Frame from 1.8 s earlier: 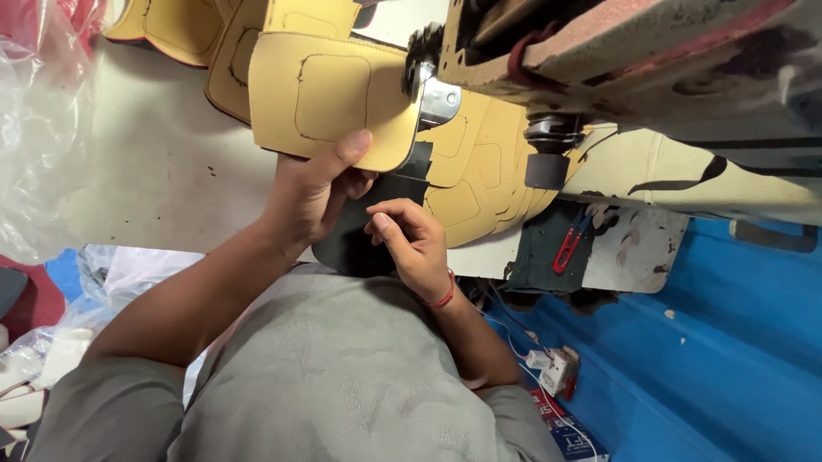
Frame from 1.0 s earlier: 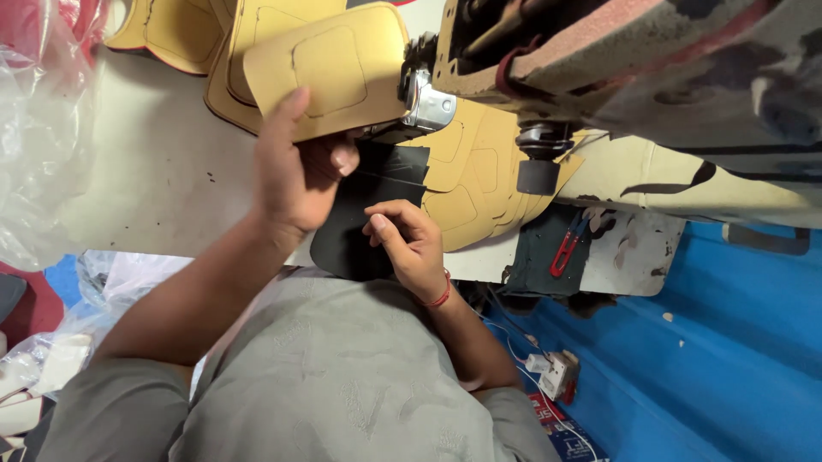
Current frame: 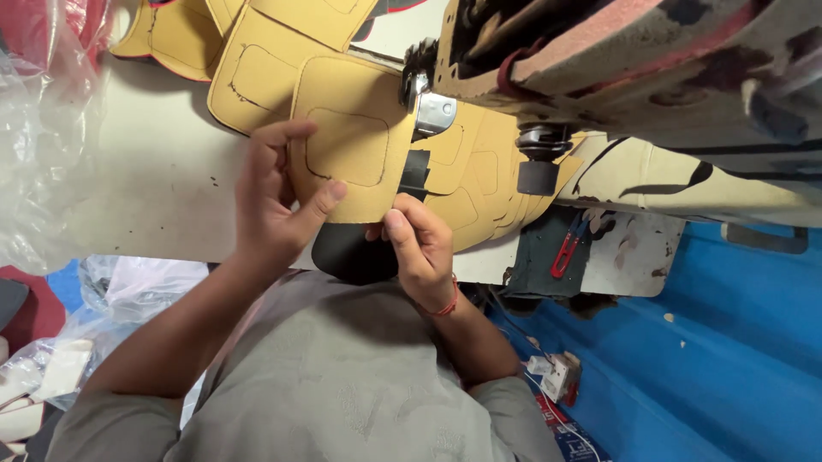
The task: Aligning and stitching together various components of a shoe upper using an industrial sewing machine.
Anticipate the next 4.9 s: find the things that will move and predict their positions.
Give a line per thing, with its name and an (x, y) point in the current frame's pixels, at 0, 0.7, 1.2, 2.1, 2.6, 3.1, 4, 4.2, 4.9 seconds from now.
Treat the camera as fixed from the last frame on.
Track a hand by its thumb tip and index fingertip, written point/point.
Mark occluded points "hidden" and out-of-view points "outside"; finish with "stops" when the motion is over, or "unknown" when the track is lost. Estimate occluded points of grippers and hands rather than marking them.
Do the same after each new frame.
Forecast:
yellow shoe tongue panel with black backing: (351, 139) (354, 81) (356, 59) (358, 58) (355, 77) (355, 50) (356, 82) stops
yellow shoe tongue panel with red underside: hidden hidden hidden hidden hidden hidden (456, 141) (457, 152) (441, 161)
black foam lining piece: (356, 246) (356, 246) (356, 246) (356, 246) (356, 246) (356, 246) (392, 218) (386, 219) (383, 250)
dark sewing machine reverse lever: (763, 239) (763, 239) (769, 239) (737, 233) (741, 234) (769, 232) (759, 237) stops
left hand: (339, 185)/(305, 129) (355, 123)/(318, 68) (357, 85)/(310, 28) (358, 88)/(315, 19) (360, 123)/(322, 64) (360, 76)/(324, 20) (378, 243)/(377, 178) (378, 243)/(372, 171) (374, 259)/(376, 239)
right hand: (391, 217)/(371, 215) (435, 182)/(417, 181) (709, 223)/(748, 215) (663, 216)/(714, 216) (679, 218)/(732, 217) (704, 216)/(744, 212) (452, 138)/(468, 88) (466, 142)/(464, 121) (441, 181)/(436, 163)

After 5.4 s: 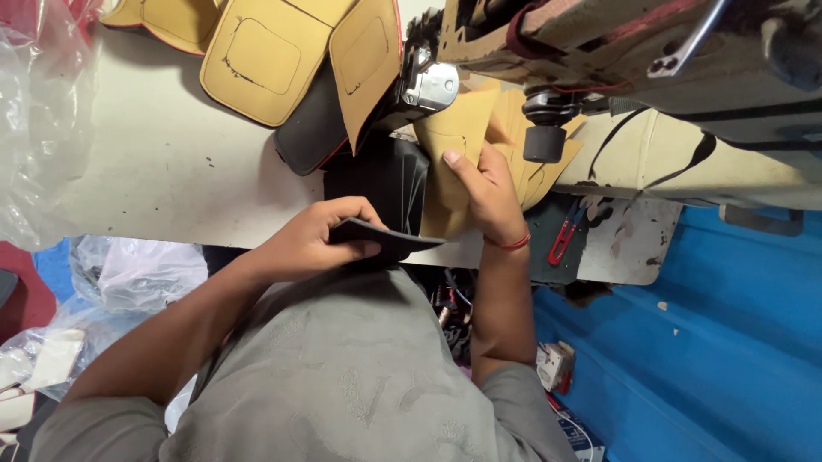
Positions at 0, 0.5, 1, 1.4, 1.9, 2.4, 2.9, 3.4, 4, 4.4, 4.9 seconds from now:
yellow shoe tongue panel with red underside: (456, 148) (558, 200) (372, 211) (364, 210) (359, 183) (352, 164) (354, 155) (356, 151) (354, 131) (355, 102) (352, 49)
black foam lining piece: (385, 240) (380, 215) (425, 166) hidden hidden hidden hidden hidden hidden hidden hidden
dark sewing machine reverse lever: (760, 221) (760, 221) (760, 221) (760, 221) (760, 221) (760, 221) (729, 223) (755, 221) stops
left hand: (373, 251)/(376, 240) (374, 209)/(384, 196) (303, 158)/(364, 165) (338, 184)/(358, 167) (332, 154)/(352, 143) (329, 118)/(345, 111) (328, 115)/(343, 104) (327, 110)/(343, 94) (338, 166)/(348, 140) (338, 140)/(354, 111) (345, 75)/(360, 50)
right hand: (453, 152)/(442, 137) (542, 226)/(550, 194) (409, 235)/(417, 215) (402, 236)/(419, 216) (420, 172)/(408, 175) (420, 145)/(409, 154) (673, 213)/(720, 210) (406, 212)/(396, 200) (400, 208)/(378, 209) (404, 179)/(381, 191) (405, 150)/(382, 158)

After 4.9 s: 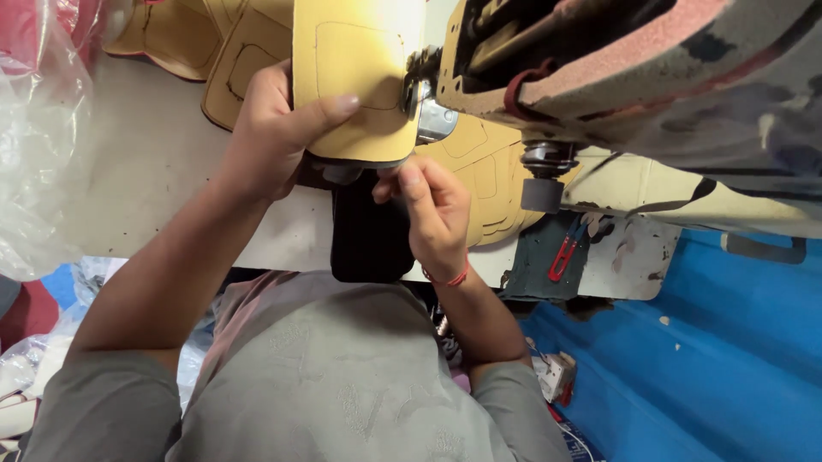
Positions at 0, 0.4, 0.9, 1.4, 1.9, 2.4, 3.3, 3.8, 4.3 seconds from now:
yellow shoe tongue panel with red underside: (356, 74) (349, 62) (330, 124) (328, 97) (325, 76) (328, 111) (355, 149) (355, 119) (358, 75)
left hand: (348, 101)/(363, 75) (342, 81)/(355, 57) (351, 165)/(353, 151) (364, 131)/(367, 126) (308, 97)/(329, 97) (307, 152)/(351, 152) (328, 175)/(306, 139) (349, 162)/(316, 98) (352, 108)/(318, 54)
right hand: (408, 173)/(385, 180) (380, 226)/(369, 226) (375, 229)/(367, 227) (375, 227)/(368, 224) (375, 226)/(369, 221) (380, 227)/(372, 222) (386, 229)/(365, 224) (405, 194)/(383, 208) (563, 228)/(570, 219)

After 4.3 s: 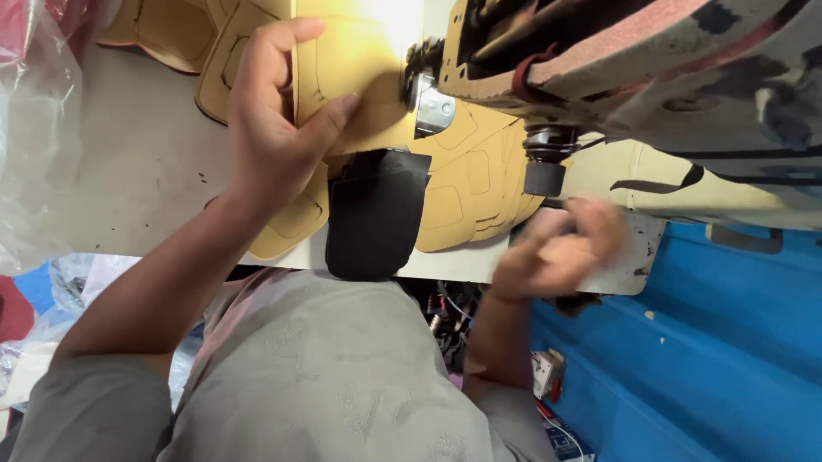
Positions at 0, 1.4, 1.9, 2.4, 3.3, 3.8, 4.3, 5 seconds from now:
yellow shoe tongue panel with red underside: (356, 67) (303, 123) (301, 91) (286, 126) stops
yellow shoe tongue panel with red underside: hidden (490, 131) (479, 135) (543, 200) (392, 276) (396, 255) (374, 227) (369, 225)
black foam lining piece: (375, 216) (375, 216) (375, 216) (375, 216) (384, 214) (388, 199) (374, 181) hidden
left hand: (350, 99)/(316, 44) (285, 115)/(283, 131) (283, 48)/(278, 56) unknown
right hand: (556, 218)/(562, 209) (484, 127)/(511, 114) (506, 126)/(511, 122) (591, 191)/(600, 176) (423, 265)/(417, 253) (421, 248)/(420, 234) (413, 232)/(427, 219) (412, 227)/(421, 216)

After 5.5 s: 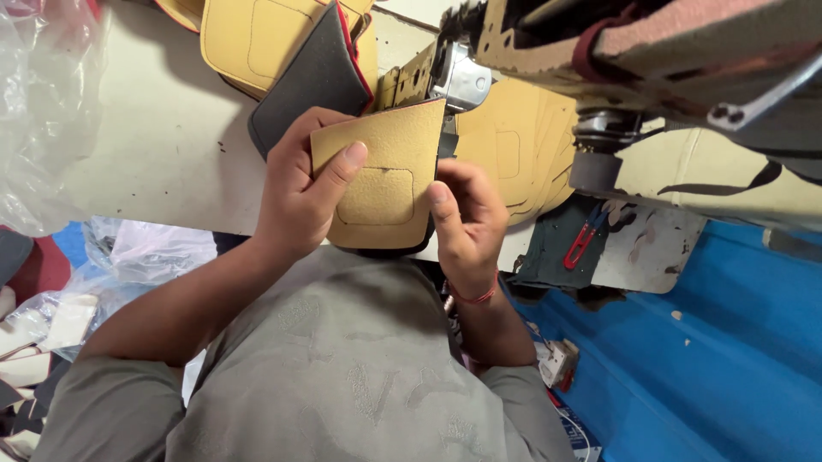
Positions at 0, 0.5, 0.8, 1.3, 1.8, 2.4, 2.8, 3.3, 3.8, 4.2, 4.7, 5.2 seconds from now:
yellow shoe tongue panel with red underside: (378, 177) (375, 162) (378, 157) (377, 150) (376, 140) (380, 124) (381, 86) (384, 45) (377, 32) (356, 54) (353, 76) (356, 44)
left hand: (360, 148)/(360, 139) (360, 115)/(355, 90) (366, 111)/(362, 85) (364, 99)/(361, 79) (361, 179)/(362, 127) (361, 160)/(372, 132) (365, 125)/(379, 98) (375, 74)/(389, 46) (372, 44)/(384, 41) (343, 78)/(356, 70) (392, 123)/(389, 98) (397, 89)/(391, 88)
right hand: (438, 186)/(439, 174) (435, 160)/(426, 171) (681, 225)/(716, 224) (706, 231)/(742, 221) (416, 213)/(409, 207) (419, 206)/(404, 202) (424, 173)/(405, 173) (416, 182)/(400, 181) (391, 212)/(383, 206) stops

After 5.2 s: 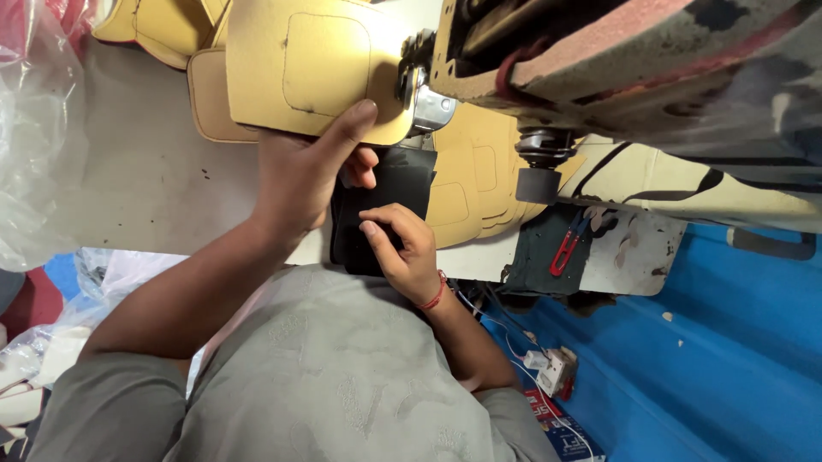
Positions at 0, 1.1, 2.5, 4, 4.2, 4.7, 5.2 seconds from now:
yellow shoe tongue panel with black backing: (211, 96) (211, 96) (211, 96) (211, 96) (211, 96) (193, 89) (117, 138)
yellow shoe tongue panel with red underside: (317, 56) (317, 56) (317, 56) (317, 56) (317, 56) (300, 111) (234, 156)
yellow shoe tongue panel with red underside: (321, 67) (312, 117) (338, 138) (345, 34) (358, 54) stops
dark sewing machine reverse lever: (768, 243) (768, 243) (768, 243) (785, 237) (778, 240) stops
left hand: (362, 107)/(359, 107) (321, 160)/(390, 155) (319, 185)/(312, 141) (337, 62)/(325, 9) (365, 143)/(373, 120) (290, 174)/(299, 149) (357, 197)/(345, 168)
right hand: (368, 225)/(365, 218) (376, 230)/(372, 224) (392, 219)/(374, 213) (701, 225)/(753, 221) (525, 207)/(540, 191) (435, 211)/(474, 159) (452, 209)/(501, 162)

